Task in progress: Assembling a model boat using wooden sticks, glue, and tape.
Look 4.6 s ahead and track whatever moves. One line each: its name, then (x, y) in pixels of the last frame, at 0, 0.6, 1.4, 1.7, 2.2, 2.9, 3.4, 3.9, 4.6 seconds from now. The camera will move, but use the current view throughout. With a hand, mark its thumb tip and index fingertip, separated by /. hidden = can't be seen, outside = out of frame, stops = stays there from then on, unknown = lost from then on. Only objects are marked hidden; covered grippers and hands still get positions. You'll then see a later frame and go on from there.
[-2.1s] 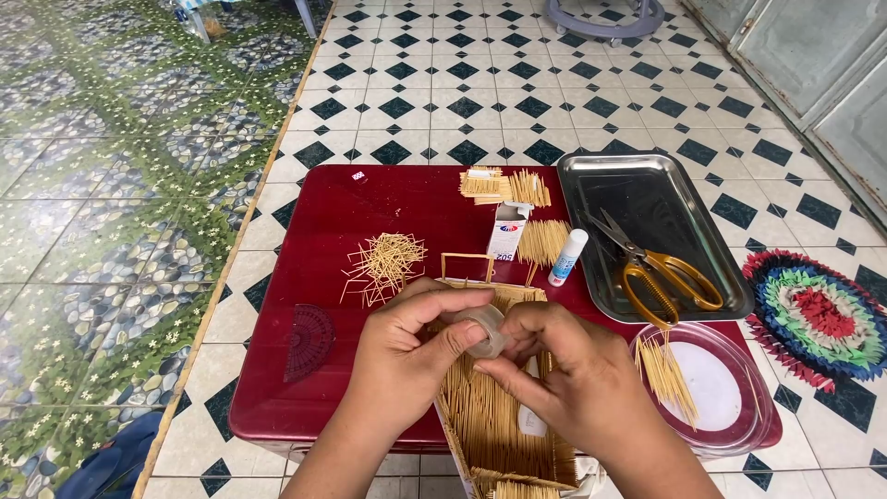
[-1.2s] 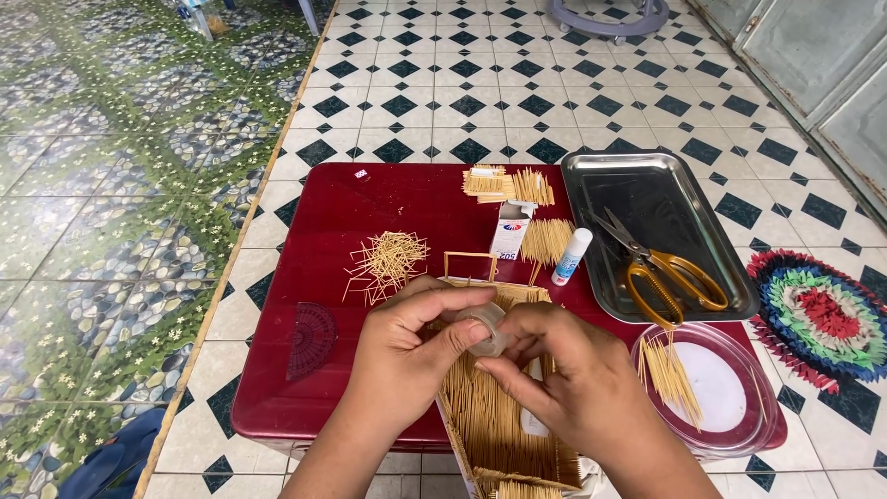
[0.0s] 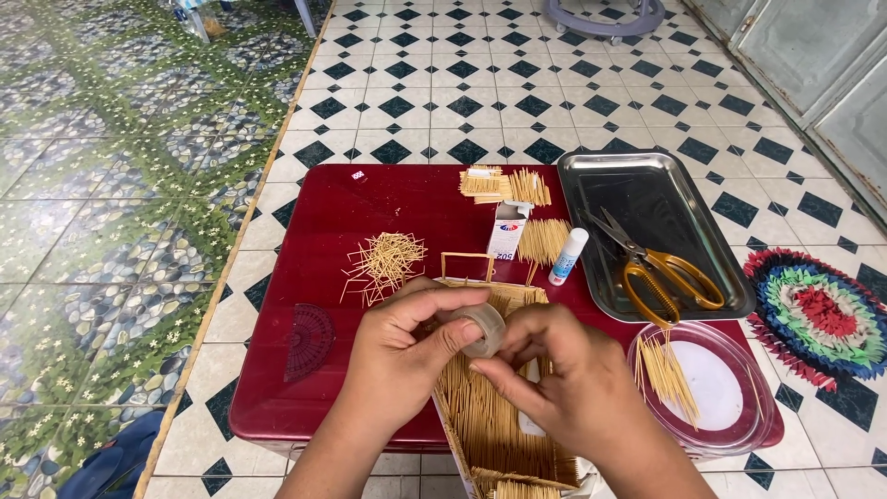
clear tape roll: (477, 331) (477, 331) (479, 333) (478, 333) (477, 332) (474, 330) (477, 342) (476, 351) (471, 349)
left hand: (480, 327)/(484, 295) (478, 328)/(483, 295) (480, 329)/(486, 298) (479, 326)/(485, 297) (476, 324)/(484, 295) (474, 322)/(481, 294) (478, 336)/(488, 306) (477, 344)/(491, 318) (475, 343)/(483, 318)
right hand: (479, 376)/(511, 339) (481, 375)/(514, 334) (480, 374)/(512, 328) (472, 371)/(509, 365) (473, 369)/(502, 360) (472, 368)/(501, 363) (509, 354)/(511, 338) (511, 356)/(515, 363) (498, 363)/(494, 333)

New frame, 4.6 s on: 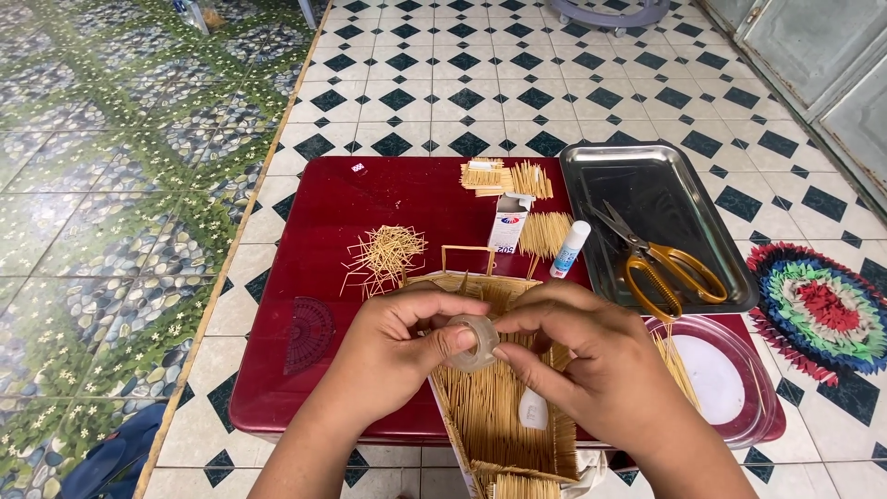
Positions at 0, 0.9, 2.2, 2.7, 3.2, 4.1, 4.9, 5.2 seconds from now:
clear tape roll: (471, 342) (480, 342) (482, 361) (480, 367) (478, 366) (497, 373) (504, 354) (491, 346)
yellow-handled scissors: (653, 256) (653, 256) (653, 256) (653, 256) (653, 256) (653, 256) (649, 254) (719, 255)
left hand: (475, 336)/(484, 311) (480, 342)/(494, 306) (521, 376)/(509, 336) (523, 384)/(514, 343) (523, 380)/(509, 343) (535, 409)/(530, 327) (520, 389)/(518, 294) (509, 380)/(502, 282)
right hand: (498, 357)/(495, 326) (508, 343)/(520, 350) (522, 331)/(530, 345) (522, 341)/(524, 351) (518, 333)/(523, 343) (692, 270)/(683, 269) (654, 283)/(676, 281) (711, 282)/(715, 290)

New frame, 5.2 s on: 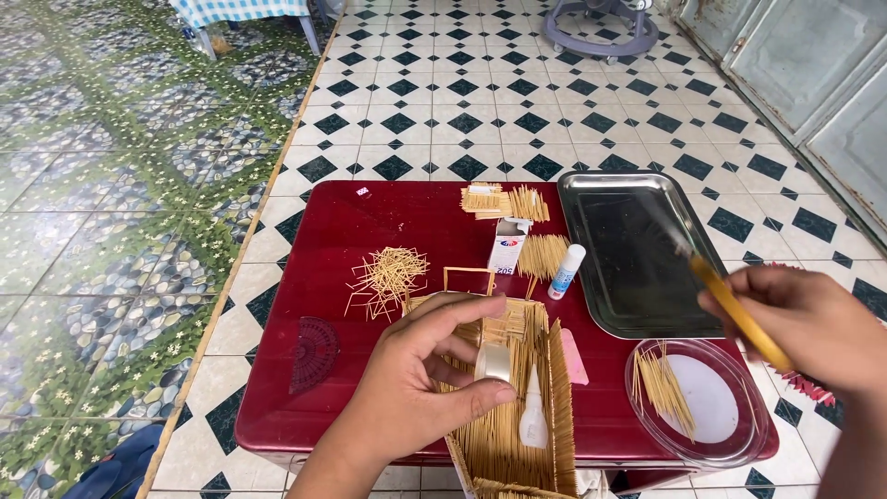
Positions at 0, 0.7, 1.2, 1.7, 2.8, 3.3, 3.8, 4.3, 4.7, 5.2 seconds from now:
clear tape roll: (493, 365) (494, 369) (499, 370) (494, 365) (508, 377) (512, 380) (473, 359) (401, 333) (357, 317) (315, 302)
yellow-handled scissors: (707, 277) (630, 382) (625, 386) (695, 277) (667, 288) stops
cut strip of clear tape: hidden hidden hidden (488, 305) (507, 303) (519, 296) (544, 291) (549, 294) (542, 297) (542, 304)
left hand: (511, 397)/(504, 303) (511, 401)/(503, 304) (516, 403)/(509, 304) (509, 399)/(489, 279) (520, 411)/(486, 266) (523, 417)/(489, 267) (487, 397)/(474, 272) (364, 348)/(379, 319) (321, 321)/(340, 283) (420, 285)/(435, 269)
right hand: (702, 302)/(707, 310) (657, 427)/(638, 421) (650, 412)/(683, 435) (686, 292)/(716, 338) (511, 322)/(523, 313) (525, 310)/(539, 315) (559, 299)/(562, 304) (571, 302)/(569, 307) (563, 309)/(560, 314) (562, 305)/(556, 314)

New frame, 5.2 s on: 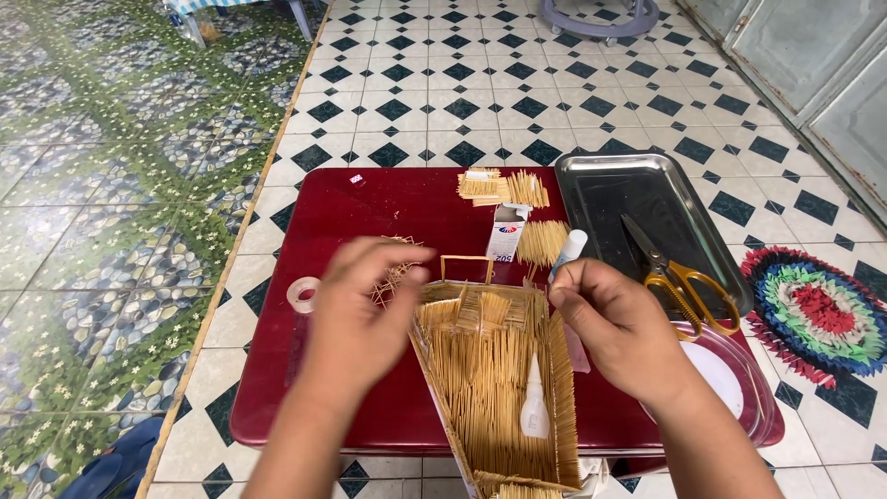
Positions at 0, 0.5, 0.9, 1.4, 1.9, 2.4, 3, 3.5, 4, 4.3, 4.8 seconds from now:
cut strip of clear tape: (541, 292) (523, 310) (518, 319) (519, 312) (518, 323) (520, 318) (508, 293) (516, 294) (515, 288) (517, 291) (512, 294)
left hand: (414, 275)/(429, 258) (496, 309)/(509, 292) (500, 310)/(500, 313) (492, 311)/(491, 316) (498, 316)/(497, 319) (501, 317)/(502, 320) (463, 284)/(491, 262) (489, 311)/(500, 276) (503, 301)/(511, 296) (486, 318)/(509, 299) (478, 321)/(486, 312)
right hand: (561, 293)/(555, 302) (546, 315)/(547, 327) (539, 321)/(541, 332) (557, 319)/(543, 309) (537, 335)/(533, 319) (535, 323)/(541, 328) (550, 291)/(547, 287) (540, 286)/(535, 287) (534, 290)/(524, 287) (534, 292)/(521, 290) (534, 297)/(521, 294)

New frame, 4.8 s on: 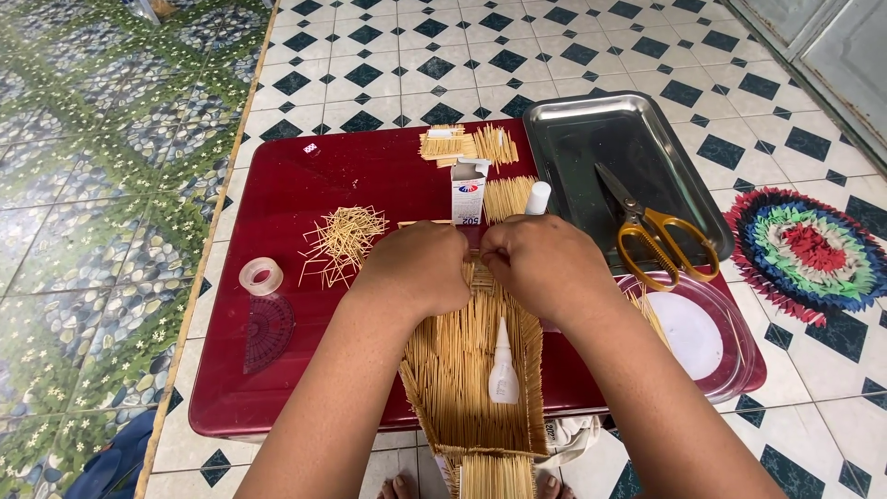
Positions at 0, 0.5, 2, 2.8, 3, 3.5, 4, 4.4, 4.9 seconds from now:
left hand: (441, 290)/(452, 281) (448, 284)/(454, 280) (456, 277)/(464, 271) (454, 280)/(476, 271) (455, 283)/(473, 272) (460, 282)/(468, 272) (450, 288)/(460, 285) (465, 283)/(462, 280) (471, 279)/(466, 277)
right hand: (498, 260)/(486, 258) (500, 260)/(488, 258) (508, 270)/(501, 269) (503, 272)/(494, 273) (502, 276)/(492, 275) (492, 280)/(483, 280) (501, 278)/(483, 280) (504, 277)/(487, 282) (513, 264)/(495, 269)

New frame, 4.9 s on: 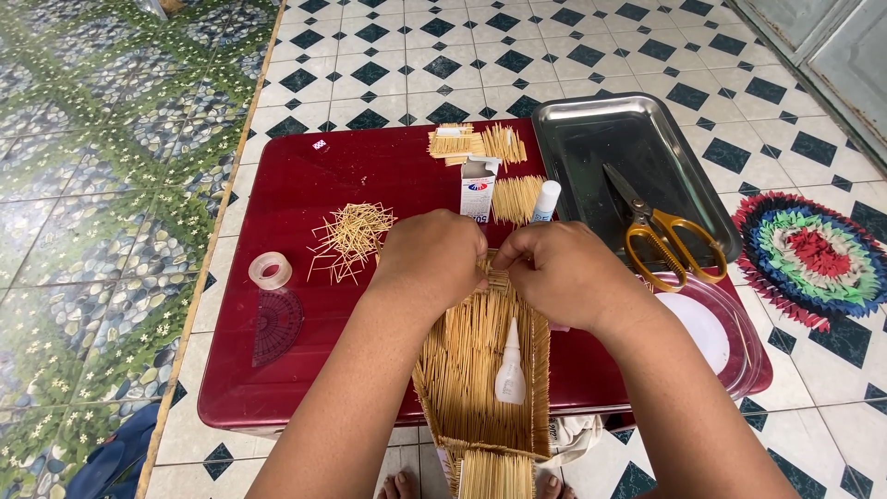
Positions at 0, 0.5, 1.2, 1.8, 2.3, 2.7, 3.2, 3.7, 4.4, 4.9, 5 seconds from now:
left hand: (479, 277)/(474, 275) (477, 272)/(472, 267) (443, 196)/(474, 186) (297, 248)/(331, 248) (301, 250)/(337, 247) (309, 252)/(344, 250) (309, 255)/(345, 250) (310, 255)/(346, 250) (314, 252)/(350, 250) stops
right hand: (522, 263)/(503, 267) (520, 262)/(502, 266) (507, 264)/(478, 267) (501, 275)/(459, 256) (511, 266)/(466, 260) (511, 275)/(482, 253) (513, 269)/(482, 241) (513, 277)/(474, 259) (510, 270)/(469, 248) (516, 269)/(485, 229) (491, 269)/(494, 243)

